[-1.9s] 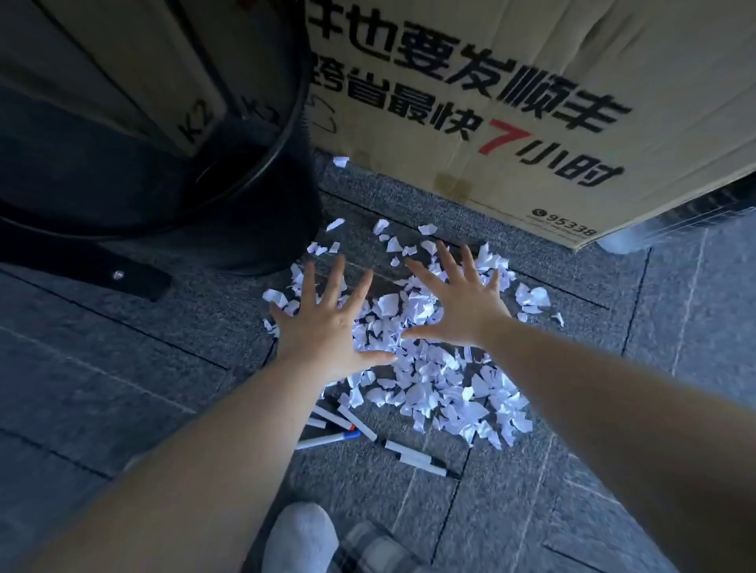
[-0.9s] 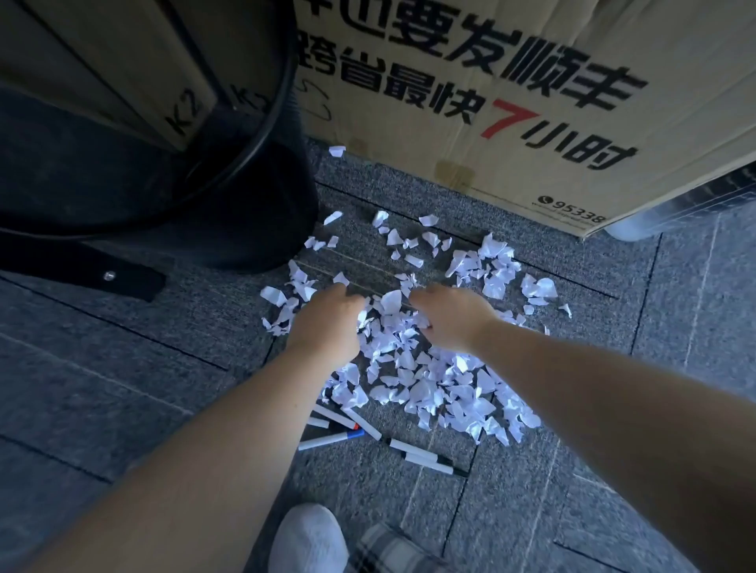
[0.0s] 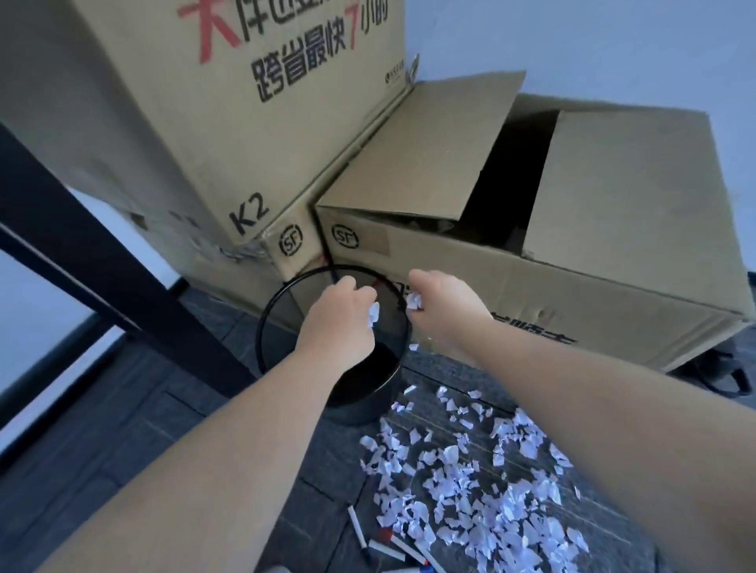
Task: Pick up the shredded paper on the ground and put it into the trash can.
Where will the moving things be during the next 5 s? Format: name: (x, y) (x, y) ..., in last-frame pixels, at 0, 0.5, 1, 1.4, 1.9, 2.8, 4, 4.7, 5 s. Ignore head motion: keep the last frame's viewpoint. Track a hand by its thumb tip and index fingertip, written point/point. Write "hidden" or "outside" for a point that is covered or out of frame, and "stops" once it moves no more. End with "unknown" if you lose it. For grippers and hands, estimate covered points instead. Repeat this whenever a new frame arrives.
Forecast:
shredded white paper: (392, 307) (348, 347) (478, 505) (478, 505) (478, 505) (478, 505) (476, 502) (479, 396) (454, 344)
left hand: (356, 315)/(361, 311) (336, 349)/(318, 309) (360, 346)/(331, 295) (471, 380)/(434, 309) (502, 436)/(480, 382) (465, 431)/(447, 391) (459, 510)/(464, 489) (465, 400)/(463, 393) (435, 351)/(431, 346)
right hand: (416, 298)/(423, 299) (349, 333)/(342, 296) (369, 337)/(362, 287) (496, 378)/(488, 318) (521, 434)/(517, 386) (466, 430)/(471, 397) (485, 504)/(481, 492) (489, 393)/(491, 378) (467, 336)/(477, 328)

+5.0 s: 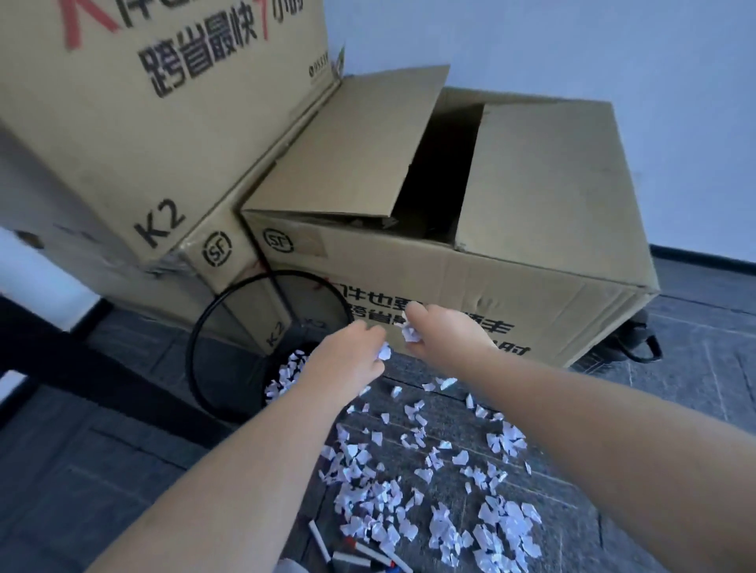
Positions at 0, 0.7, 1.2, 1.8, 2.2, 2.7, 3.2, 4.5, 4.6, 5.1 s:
shredded white paper: (397, 343) (264, 291) (406, 511) (406, 511) (406, 511) (406, 511) (406, 511) (456, 474) (457, 482) (442, 454)
left hand: (376, 353)/(372, 348) (250, 318)/(249, 305) (281, 372)/(255, 325) (312, 372)/(277, 298) (422, 433)/(398, 354) (469, 490)/(447, 422) (475, 553)/(462, 464) (452, 485)/(445, 458) (448, 494)/(447, 469) (424, 459)/(430, 441)
right hand: (407, 334)/(416, 324) (257, 269)/(264, 262) (283, 329)/(282, 298) (321, 339)/(310, 288) (426, 403)/(417, 352) (466, 492)/(462, 431) outside/(470, 496) (474, 481)/(465, 449) (478, 485)/(470, 463) (473, 443)/(465, 423)

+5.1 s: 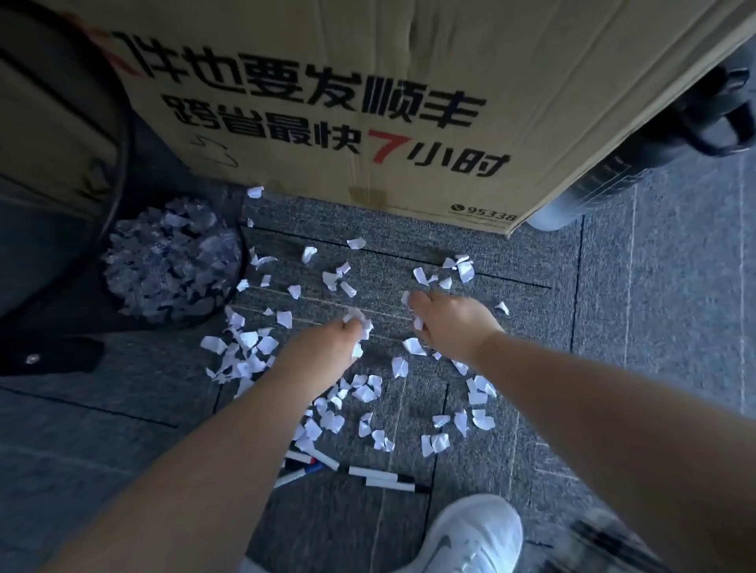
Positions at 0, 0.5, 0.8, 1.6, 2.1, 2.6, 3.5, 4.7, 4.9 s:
shredded white paper: (380, 325) (305, 173) (103, 92) (311, 391) (311, 391) (311, 391) (311, 391) (320, 367) (322, 379)
left hand: (346, 341)/(356, 316) (234, 183)/(233, 107) outside outside (21, 196)/outside (319, 249)/(294, 163) (300, 219)/(267, 182) (316, 283)/(307, 269) (331, 311)/(331, 280)
right hand: (414, 313)/(404, 288) (313, 149)/(290, 106) outside outside (143, 172)/(117, 32) (329, 248)/(321, 180) (321, 249)/(313, 209) (329, 289)/(328, 252) (372, 294)/(375, 255)

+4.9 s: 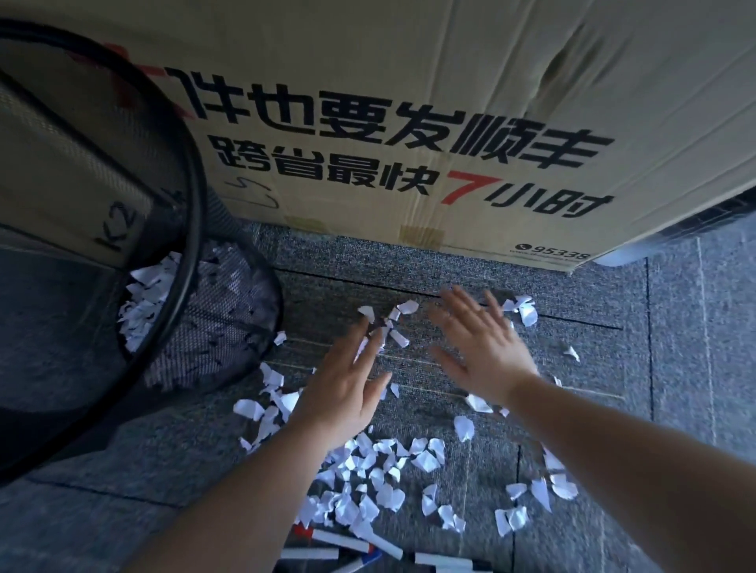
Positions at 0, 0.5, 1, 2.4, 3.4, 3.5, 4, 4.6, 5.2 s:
shredded white paper: (372, 443) (400, 432) (392, 439) (396, 415) (414, 369) (420, 363) (367, 193) outside (15, 366)
left hand: (389, 369)/(382, 329) (435, 402)/(431, 356) (360, 399)/(330, 356) (415, 492)/(372, 382) (376, 378)/(378, 371) (377, 368)/(376, 365) (257, 203)/(241, 176) outside outside
right hand: (431, 346)/(430, 301) (434, 407)/(431, 361) (498, 393)/(509, 343) (421, 445)/(398, 364) (443, 369)/(438, 343) (444, 363)/(438, 333) (408, 170)/(434, 139) outside (3, 252)/outside

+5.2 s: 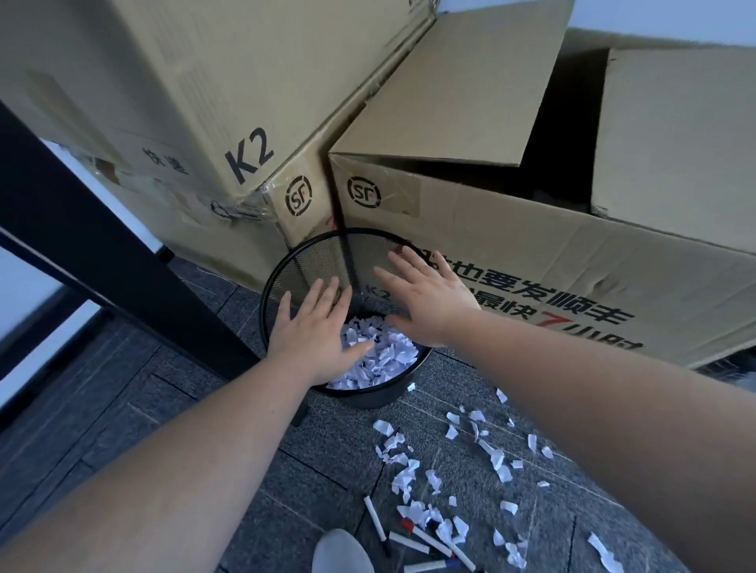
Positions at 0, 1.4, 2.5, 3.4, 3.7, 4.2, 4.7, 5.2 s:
shredded white paper: (376, 354) (376, 354) (515, 462) (528, 449) (489, 460) (476, 457) (486, 464) (492, 457)
left hand: (375, 338)/(348, 281) (451, 409)/(440, 374) (476, 553)/(479, 466) (486, 493)/(469, 444) (448, 462)/(417, 427) (441, 448)/(417, 412) (460, 553)/(449, 464) (476, 513)/(457, 439)
right hand: (385, 315)/(376, 260) (471, 408)/(469, 372) (571, 557)/(548, 485) (525, 458)/(529, 420) (482, 484)/(478, 450) (456, 434)/(455, 404) (511, 570)/(483, 492) (477, 489)/(475, 436)

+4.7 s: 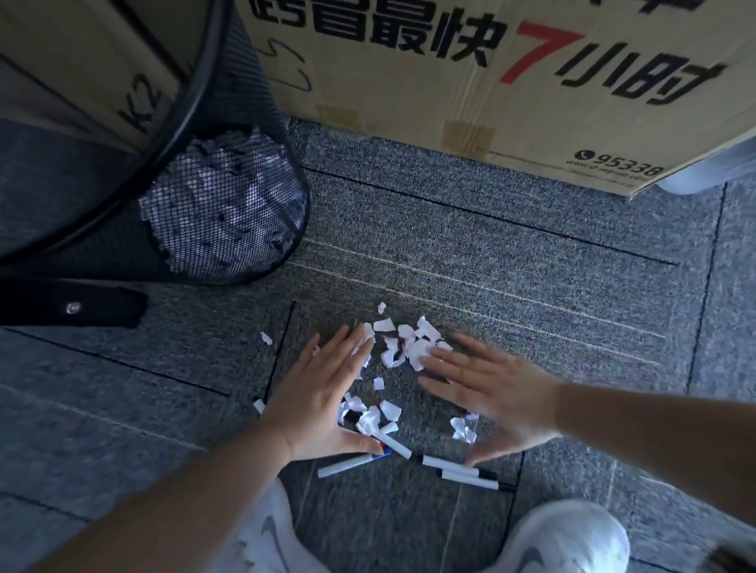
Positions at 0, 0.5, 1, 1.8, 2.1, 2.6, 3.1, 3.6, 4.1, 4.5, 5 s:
shredded white paper: (396, 354) (396, 344) (405, 346) (368, 354) (385, 353) (379, 355) (382, 329) (405, 215) hidden outside (73, 161)
left hand: (385, 449)/(369, 337) (407, 396)/(380, 303) (416, 415)/(407, 324) (351, 400)/(316, 312) (398, 394)/(376, 308) (368, 366)/(370, 351) (344, 339)/(351, 335) (366, 250)/(366, 223) outside outside (13, 83)/outside
right hand: (454, 454)/(418, 365) (409, 364)/(406, 294) (444, 390)/(428, 322) (437, 400)/(425, 317) (396, 373)/(386, 294) (385, 365)/(388, 349) (411, 330)/(413, 326) (476, 178)/(485, 189) unknown

